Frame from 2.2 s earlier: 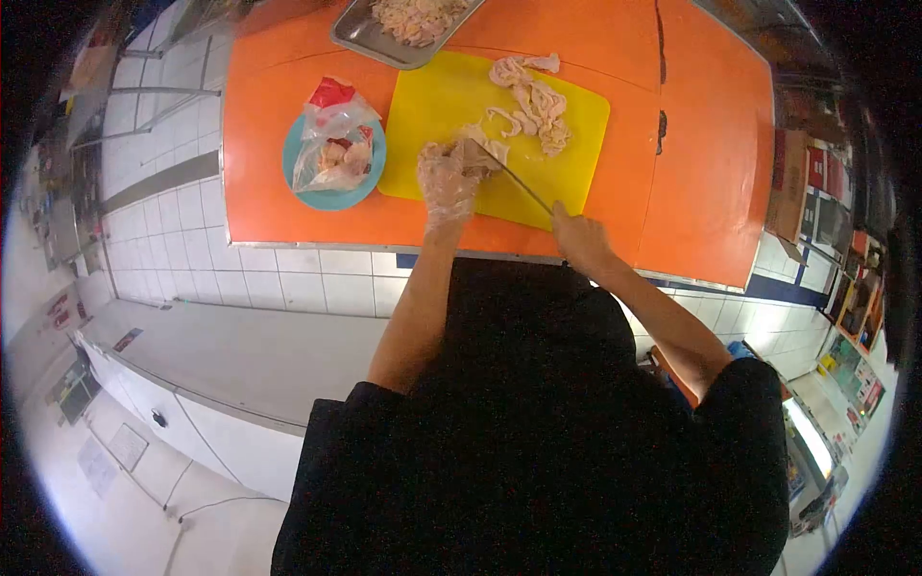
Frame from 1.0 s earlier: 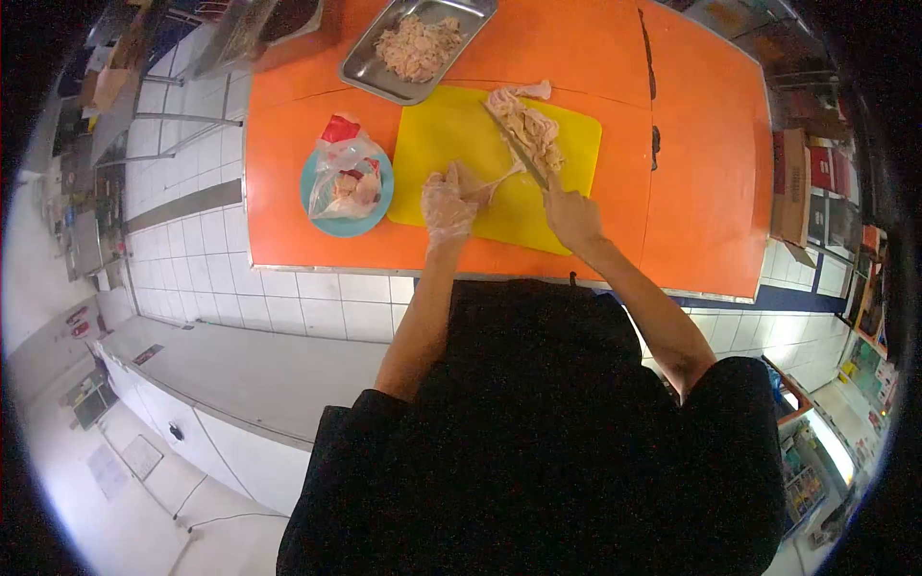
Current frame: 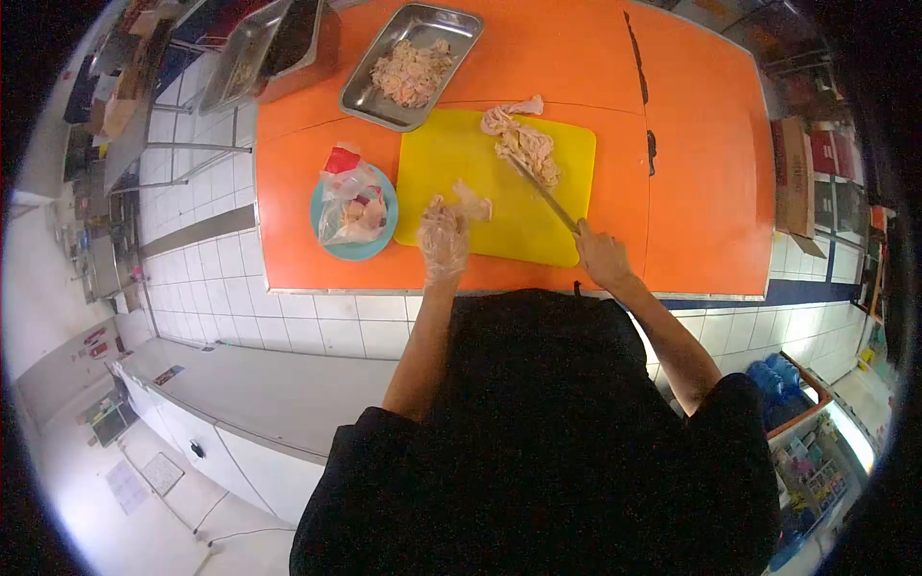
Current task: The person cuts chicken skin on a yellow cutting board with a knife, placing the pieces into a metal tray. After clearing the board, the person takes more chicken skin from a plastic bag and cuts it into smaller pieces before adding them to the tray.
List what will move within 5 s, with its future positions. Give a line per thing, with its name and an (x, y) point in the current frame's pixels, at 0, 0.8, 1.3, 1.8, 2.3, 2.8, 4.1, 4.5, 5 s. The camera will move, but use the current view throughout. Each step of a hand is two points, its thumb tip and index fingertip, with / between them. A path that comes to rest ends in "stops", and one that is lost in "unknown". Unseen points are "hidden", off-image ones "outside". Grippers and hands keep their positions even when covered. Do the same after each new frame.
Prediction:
large kitchen knife with yellow handle: (553, 204) (544, 202) (549, 195) (554, 196) (558, 191) (516, 205) (526, 205) (620, 209) (634, 212)
stretchy piece of chicken skin: (464, 206) (471, 207) (474, 208) (483, 196) (474, 199) (452, 209) (440, 209) stops
left hand: (459, 210)/(456, 206) (473, 197)/(464, 197) (474, 187)/(468, 179) (493, 183)/(489, 180) (481, 196)/(474, 192) (473, 189)/(467, 188) (459, 197)/(453, 203) (507, 177)/(504, 168) (517, 170)/(515, 163)
right hand: (576, 239)/(583, 230) (564, 229)/(573, 222) (566, 226)/(574, 218) (570, 225)/(577, 218) (573, 220)/(581, 215) (536, 218)/(536, 204) (556, 226)/(561, 217) (613, 236)/(616, 234) (629, 221)/(626, 226)

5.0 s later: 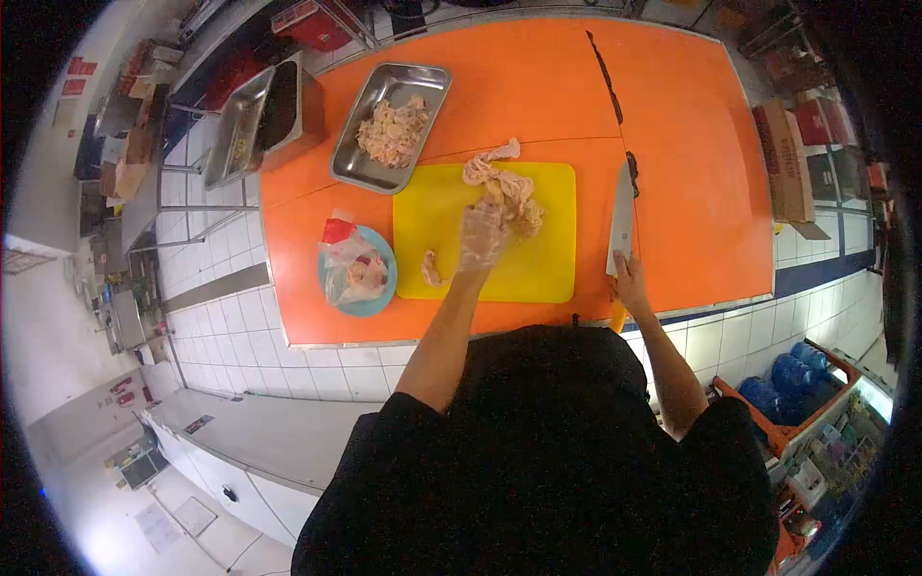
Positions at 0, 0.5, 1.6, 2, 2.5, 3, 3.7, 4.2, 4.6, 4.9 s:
large kitchen knife with yellow handle: (621, 238) (620, 236) (620, 234) (619, 235) (620, 235) (620, 226) (521, 241) (523, 239) (504, 247) (496, 255)
stretchy piece of chicken skin: (429, 268) (429, 268) (429, 268) (429, 268) (429, 268) (427, 276) (416, 266) (467, 247) (455, 251) (455, 247)
small scrap of chicken skin: (509, 150) (509, 150) (509, 151) (478, 189) (374, 139) hidden hidden hidden hidden hidden
left hand: (502, 216)/(499, 209) (456, 199)/(459, 200) (511, 149)/(500, 156) (490, 188)/(491, 182) (387, 148)/(385, 132) (413, 267)/(418, 259) (421, 251)/(431, 242) (476, 236)/(474, 236) (460, 245)/(460, 246) (456, 247)/(454, 241)
right hand: (617, 248)/(616, 252) (616, 248)/(612, 255) (615, 247)/(612, 255) (614, 251)/(612, 254) (603, 268)/(613, 250) (601, 247)/(595, 236) (542, 256)/(550, 248) (541, 261)/(550, 259) (529, 269)/(540, 264) (522, 271)/(529, 262)

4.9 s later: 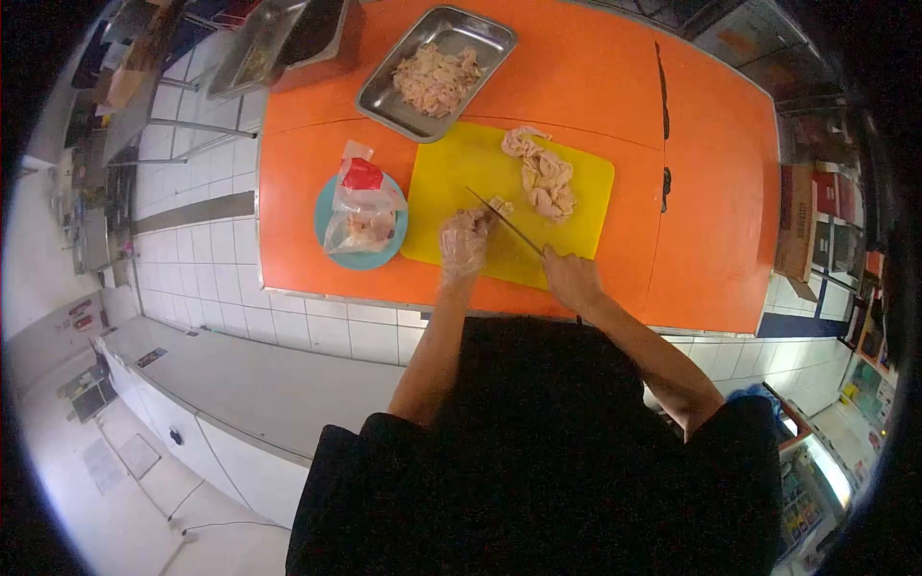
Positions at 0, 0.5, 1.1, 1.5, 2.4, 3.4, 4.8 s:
large kitchen knife with yellow handle: (519, 233) (513, 226) (503, 207) (458, 209) (456, 209) (459, 222) (612, 230)
stretchy piece of chicken skin: (487, 216) (481, 218) (475, 231) (458, 223) (459, 229) (455, 229) (468, 211)
left hand: (482, 216)/(480, 208) (482, 215)/(476, 203) (476, 227)/(469, 213) (471, 230)/(470, 229) (472, 232)/(465, 229) (460, 240)/(457, 235) (479, 209)/(476, 207)
right hand: (543, 256)/(551, 248) (544, 248)/(549, 239) (525, 236)/(535, 231) (491, 227)/(494, 216) (491, 231)/(493, 218) (489, 244)/(496, 236) (610, 257)/(614, 250)

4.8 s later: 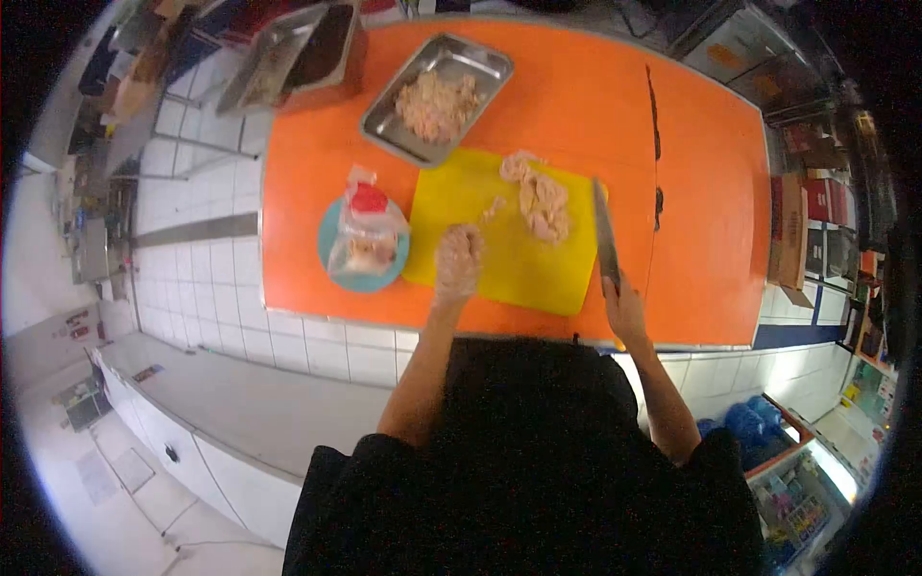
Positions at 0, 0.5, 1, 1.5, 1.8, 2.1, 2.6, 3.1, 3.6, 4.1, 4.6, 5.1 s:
large kitchen knife with yellow handle: (606, 251) (646, 262) (648, 263) (649, 260) (649, 261) (645, 261) (647, 260) (640, 254) (515, 241) (528, 227) (536, 229) (520, 252)
stretchy piece of chicken skin: (468, 235) (470, 235) (466, 220) (475, 98) hidden hidden hidden hidden hidden hidden hidden hidden
long strip of chicken skin: (516, 168) (516, 168) (516, 168) (516, 168) (525, 171) (507, 203) (510, 192) (495, 214) (460, 249) (459, 252) (474, 230) (479, 247)
left hand: (478, 233)/(475, 231) (482, 244)/(487, 228) (476, 203)/(474, 214) (502, 120)/(503, 103) (528, 177)/(538, 160) (511, 223)/(513, 206) (519, 191)/(512, 175) (507, 204)/(508, 218) (452, 257)/(461, 236) (468, 247)/(456, 251) (480, 217)/(485, 217) (479, 224)/(473, 229)
right hand: (606, 276)/(609, 270) (637, 276)/(631, 282) (642, 269)/(636, 276) (642, 271)/(638, 273) (645, 270)/(638, 275) (641, 270)/(634, 273) (642, 267)/(636, 273) (634, 263)/(627, 270) (539, 261)/(543, 254) (546, 253)/(555, 248) (549, 256)/(556, 251) (539, 275)/(548, 271)

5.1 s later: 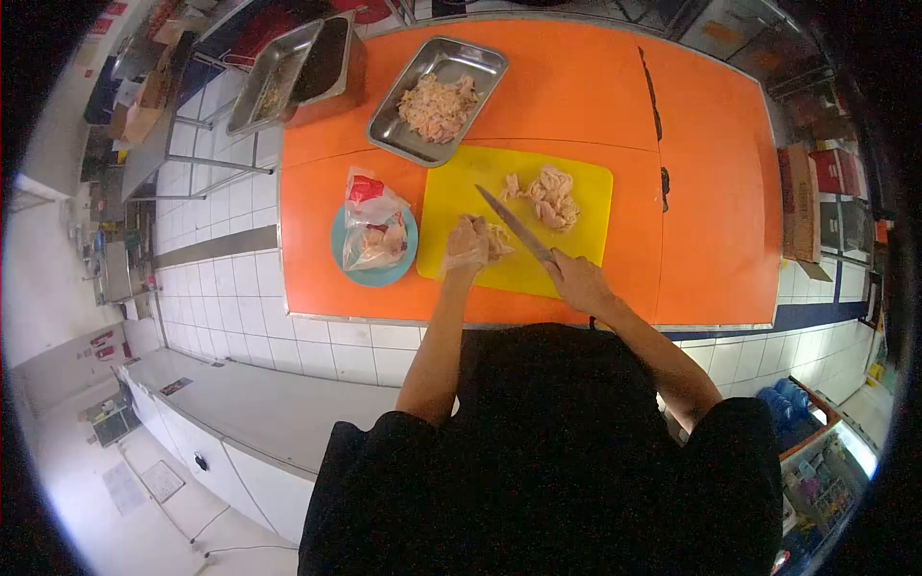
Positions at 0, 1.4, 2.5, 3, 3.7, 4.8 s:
large kitchen knife with yellow handle: (529, 240) (546, 239) (491, 221) (559, 265) (564, 269) (570, 250)
long strip of chicken skin: (491, 240) (492, 234) (487, 230) (500, 243) (497, 248) (454, 248)
left hand: (488, 217)/(483, 223) (494, 233)/(496, 226) (501, 242)/(495, 235) (492, 243)/(490, 242) (497, 244)/(497, 242) (445, 219)/(457, 236)
right hand: (548, 261)/(558, 258) (567, 262)/(574, 254) (510, 228)/(509, 214) (583, 286)/(585, 275) (589, 288)/(591, 279) (587, 263)/(595, 255)

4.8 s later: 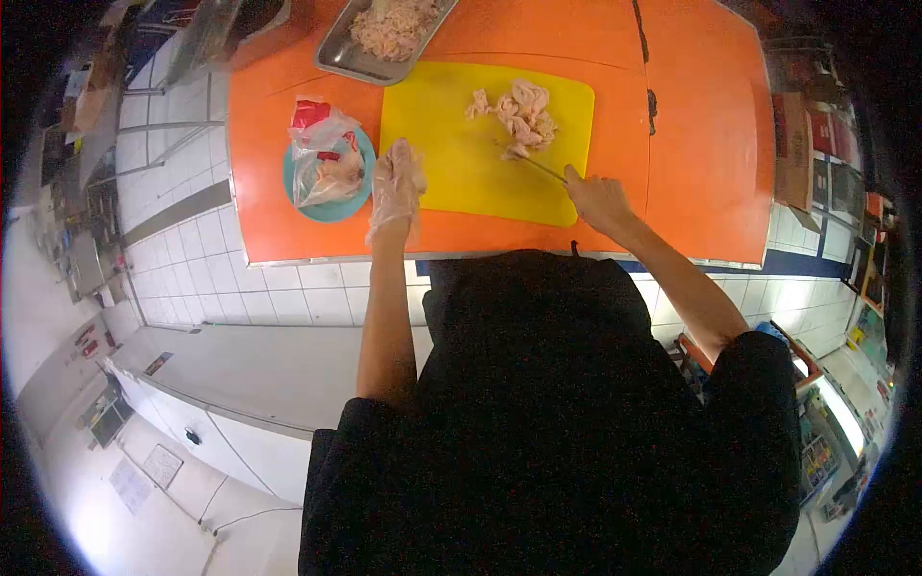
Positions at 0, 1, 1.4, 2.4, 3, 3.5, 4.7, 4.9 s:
large kitchen knife with yellow handle: (547, 170) (515, 176) (453, 145) (529, 149) (520, 169) (472, 142) (617, 186) (640, 182)
trimmed piece of chicken skin: (516, 151) (465, 157) (460, 159) (461, 157) (478, 160) (479, 160) (474, 148) (492, 147)
left hand: (402, 137)/(418, 155) (470, 173)/(463, 168) (480, 175)/(477, 173) (460, 143)/(453, 134) (477, 169)/(475, 160) (477, 161)/(478, 157) (478, 136)/(474, 135) (505, 147)/(501, 140)
right hand: (567, 184)/(575, 175) (548, 200)/(552, 190) (485, 162)/(479, 144) (557, 180)/(565, 171) (553, 192)/(561, 184) (508, 160)/(507, 149) (624, 208)/(626, 208) (633, 197)/(630, 202)

